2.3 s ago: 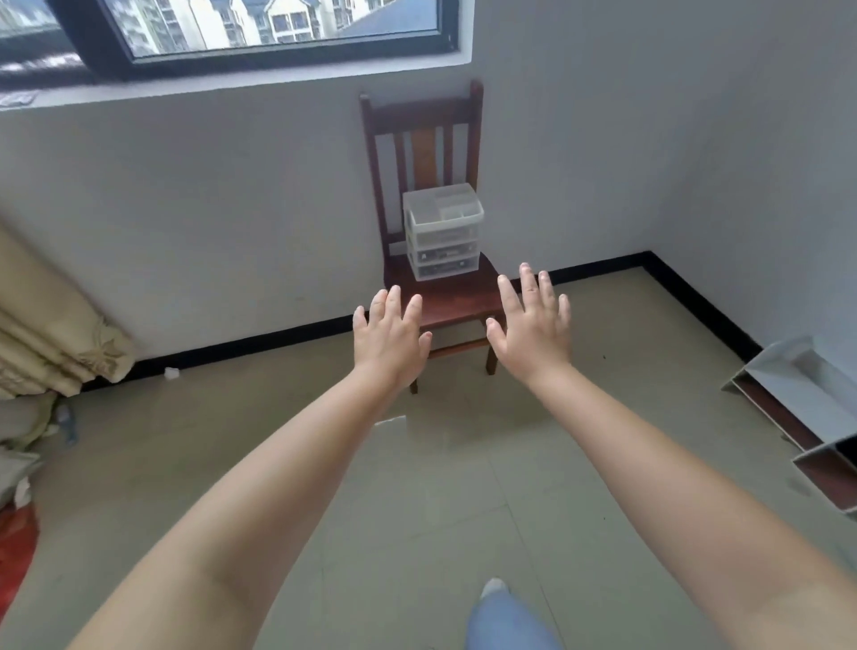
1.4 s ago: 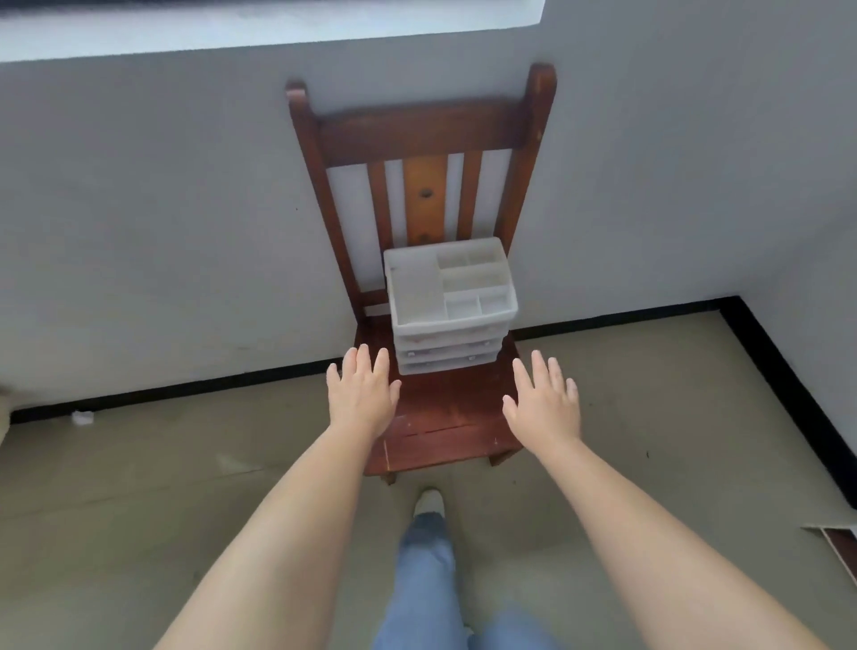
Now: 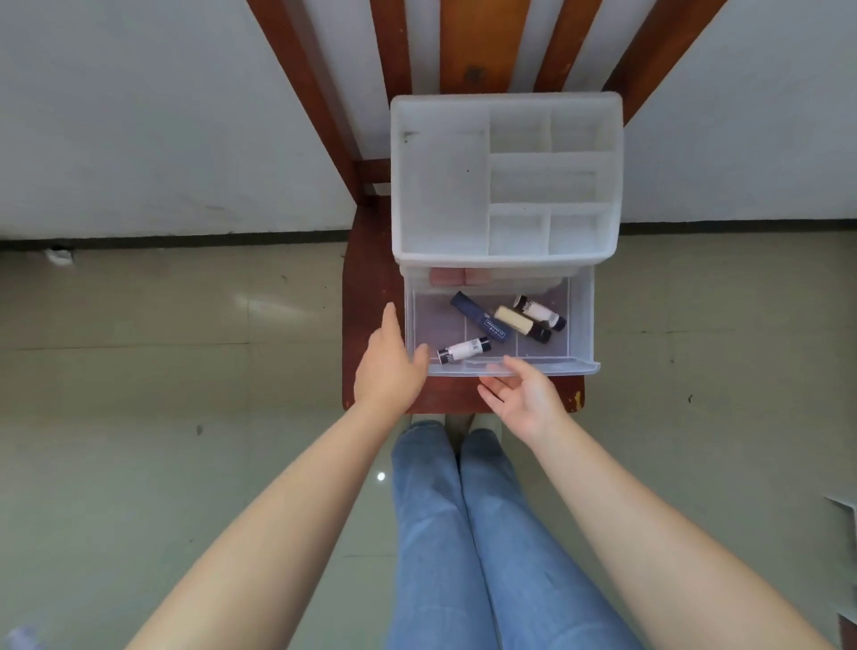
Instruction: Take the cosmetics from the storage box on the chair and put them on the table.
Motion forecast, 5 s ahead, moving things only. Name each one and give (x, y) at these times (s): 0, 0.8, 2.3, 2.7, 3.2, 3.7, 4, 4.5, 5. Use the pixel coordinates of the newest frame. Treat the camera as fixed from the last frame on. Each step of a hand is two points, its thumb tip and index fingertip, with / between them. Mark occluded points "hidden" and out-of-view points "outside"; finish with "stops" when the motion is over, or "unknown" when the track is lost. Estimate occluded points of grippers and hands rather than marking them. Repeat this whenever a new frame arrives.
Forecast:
upper clear plastic drawer: (499, 322) (499, 328) (501, 316) (500, 321) (503, 323) (505, 322) (510, 323) (507, 315) (487, 275)
bunch of navy, beige and white cosmetic tubes: (509, 319) (487, 322) (521, 394) (523, 393) (535, 384) (515, 383) (511, 385) (495, 374) (470, 302)
bunch of pink and white cosmetic tubes: (462, 316) (462, 316) (483, 327) (485, 327) (501, 333) (440, 322) (410, 326) (414, 293) (372, 304)
left hand: (419, 344)/(388, 304) (398, 356)/(400, 359) (485, 307)/(463, 277) (487, 343)/(470, 308) (497, 352)/(488, 343) (430, 330)/(426, 322) (425, 338)/(408, 323) (402, 300)/(397, 299) (342, 304)/(345, 297)
right hand: (495, 362)/(497, 363) (470, 339)/(506, 307) (531, 402)/(516, 352) (544, 396)/(520, 353) (562, 386)/(536, 348) (535, 392)/(522, 357) (526, 398)/(518, 367) (509, 385)/(498, 352) (488, 322)/(485, 286)

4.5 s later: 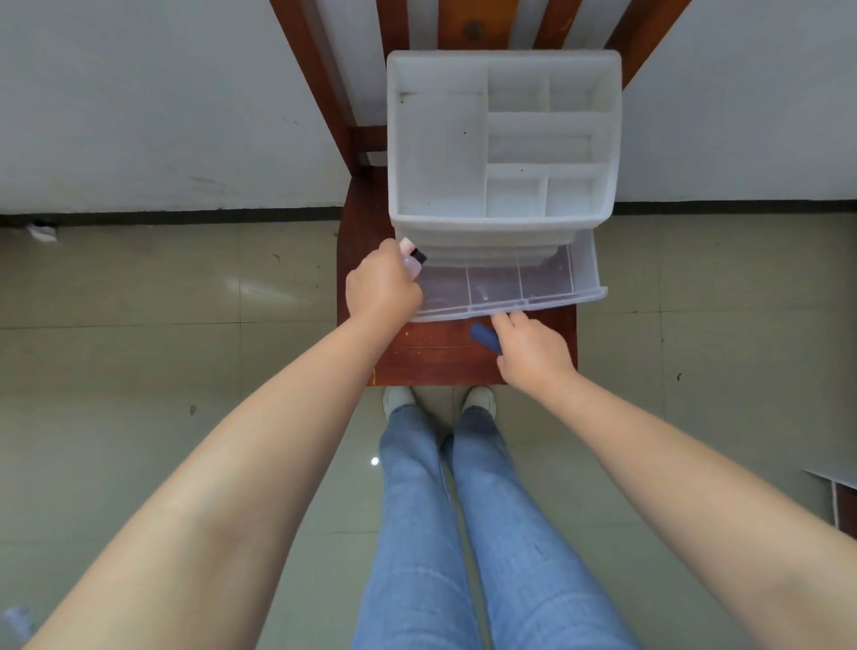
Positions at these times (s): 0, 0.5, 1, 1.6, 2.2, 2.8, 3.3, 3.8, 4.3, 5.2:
upper clear plastic drawer: (503, 281) (484, 239) hidden hidden hidden hidden hidden hidden hidden hidden
bunch of navy, beige and white cosmetic tubes: (491, 340) (464, 267) (330, 297) outside outside hidden hidden hidden hidden outside
bunch of pink and white cosmetic tubes: (411, 257) (367, 266) (165, 321) outside outside hidden hidden hidden hidden outside
left hand: (399, 264)/(394, 263) (339, 265)/(341, 258) (170, 411)/(140, 361) outside outside unknown
right hand: (505, 351)/(495, 318) (486, 287)/(483, 251) (364, 286)/(341, 271) outside outside unknown

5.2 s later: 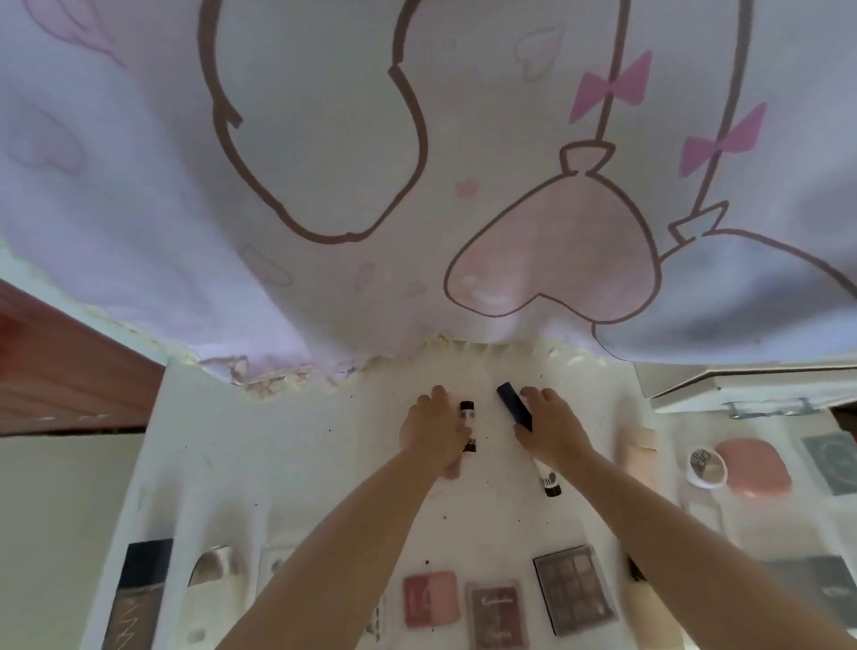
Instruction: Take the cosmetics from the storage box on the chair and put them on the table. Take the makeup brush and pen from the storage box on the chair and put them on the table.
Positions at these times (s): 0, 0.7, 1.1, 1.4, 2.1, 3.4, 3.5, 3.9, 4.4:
bunch of pink and white cosmetic tubes: (462, 434) (463, 473) (463, 473) hidden hidden hidden hidden hidden hidden
left hand: (460, 424)/(440, 401) (366, 505)/(328, 471) outside unknown
right hand: (516, 419)/(520, 390) (445, 452)/(427, 396) outside unknown

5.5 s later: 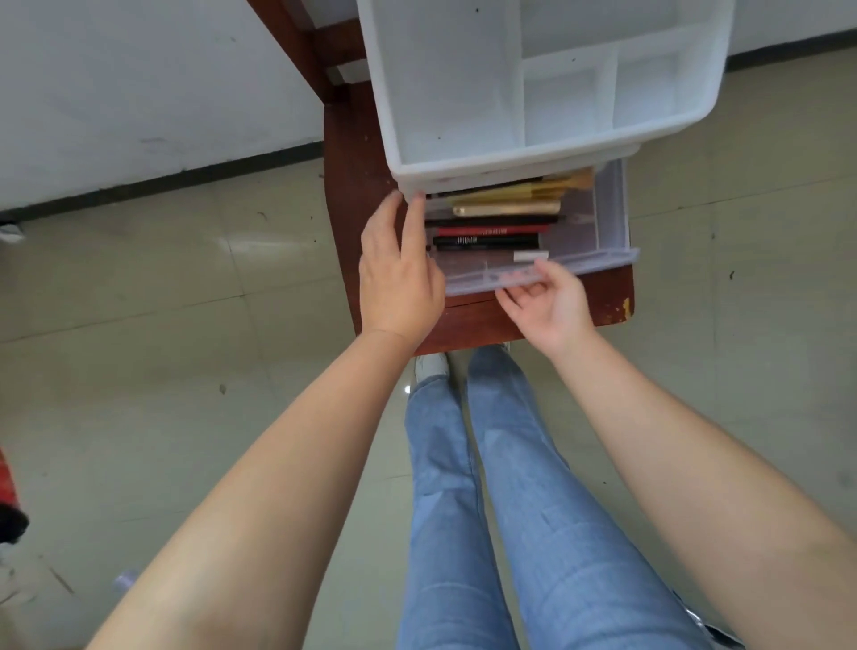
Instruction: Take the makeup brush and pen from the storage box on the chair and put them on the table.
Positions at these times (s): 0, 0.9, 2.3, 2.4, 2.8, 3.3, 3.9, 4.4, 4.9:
lower clear plastic drawer: (525, 235) (521, 243) (523, 251) (523, 251) (523, 251) (523, 251) (523, 251) (523, 254) (518, 229)
bunch of gold makeup brushes: (520, 196) (513, 211) (591, 336) (588, 330) (576, 314) (578, 314) (583, 315) (576, 327) (564, 292)
bunch of red and black makeup pens: (487, 237) (487, 237) (526, 263) (527, 259) (540, 271) (533, 273) (532, 273) (525, 280) (410, 293)
left hand: (420, 259)/(411, 198) (422, 305)/(426, 296) (477, 274)/(473, 237) (495, 268)/(483, 226) (536, 280)/(501, 263) (525, 276)/(497, 265) (521, 285)/(495, 281) (494, 295)/(486, 289) (399, 302)/(377, 288)
right hand: (526, 267)/(531, 272) (509, 252)/(461, 183) (566, 341)/(559, 322) (568, 331)/(557, 314) (565, 310)/(545, 298) (561, 309)/(546, 298) (568, 313)/(552, 293) (568, 348)/(557, 325) (539, 297)/(535, 268)

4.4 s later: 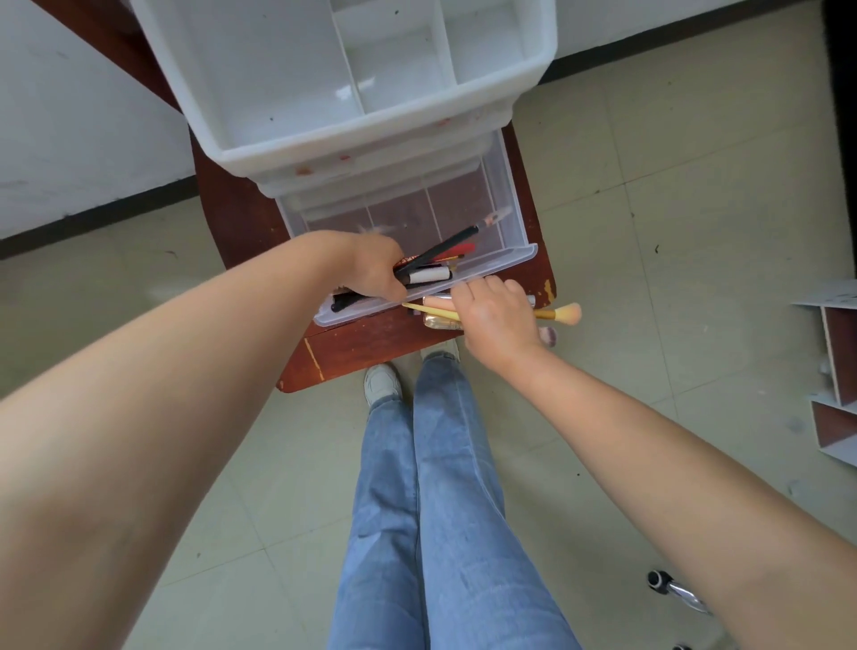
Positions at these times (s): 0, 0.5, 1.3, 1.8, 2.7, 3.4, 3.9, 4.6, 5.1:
lower clear plastic drawer: (410, 241) (398, 215) (321, 282) hidden hidden hidden hidden hidden hidden
bunch of gold makeup brushes: (493, 315) (470, 280) (242, 369) outside outside outside outside outside outside
bunch of red and black makeup pens: (411, 268) (299, 287) (79, 524) outside outside outside outside outside outside
left hand: (398, 293)/(387, 288) (281, 316)/(254, 303) (67, 608)/(47, 600) outside outside outside outside outside outside
right hand: (489, 340)/(472, 316) (447, 289)/(437, 258) (240, 399)/(203, 386) outside outside outside outside outside outside

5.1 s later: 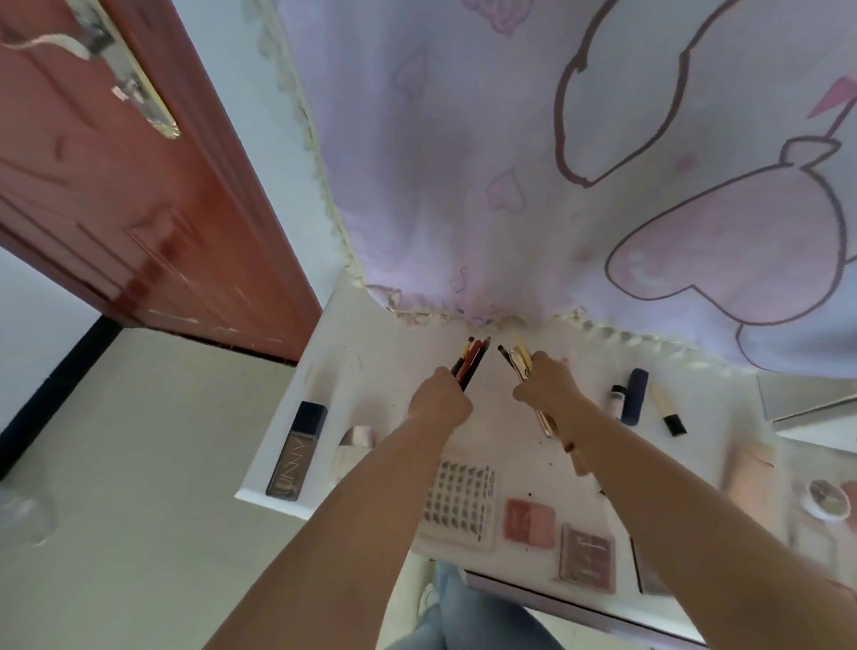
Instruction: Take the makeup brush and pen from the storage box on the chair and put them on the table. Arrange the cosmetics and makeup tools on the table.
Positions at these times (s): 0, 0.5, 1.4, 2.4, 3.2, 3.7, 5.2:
bunch of gold makeup brushes: (541, 399) (532, 372) (518, 364) (485, 382) stops
brown glass foundation bottle: (293, 457) (293, 457) (293, 457) (293, 437) (234, 286) (165, 203) (283, 397)
black foundation bottle cap: (309, 418) (309, 418) (309, 418) (313, 413) (276, 276) (412, 208) (308, 358)
left hand: (452, 401)/(445, 386) (472, 382)/(457, 360) (420, 384)/(419, 361) (291, 457)/(282, 435) (246, 302)/(245, 255) (184, 226)/(167, 186) (296, 399)/(310, 369)
right hand: (520, 394)/(530, 374) (519, 363)/(532, 345) (513, 388)/(526, 355) (338, 441)/(356, 420) (262, 259)/(280, 256) (403, 178)/(437, 181) (345, 358)/(357, 344)

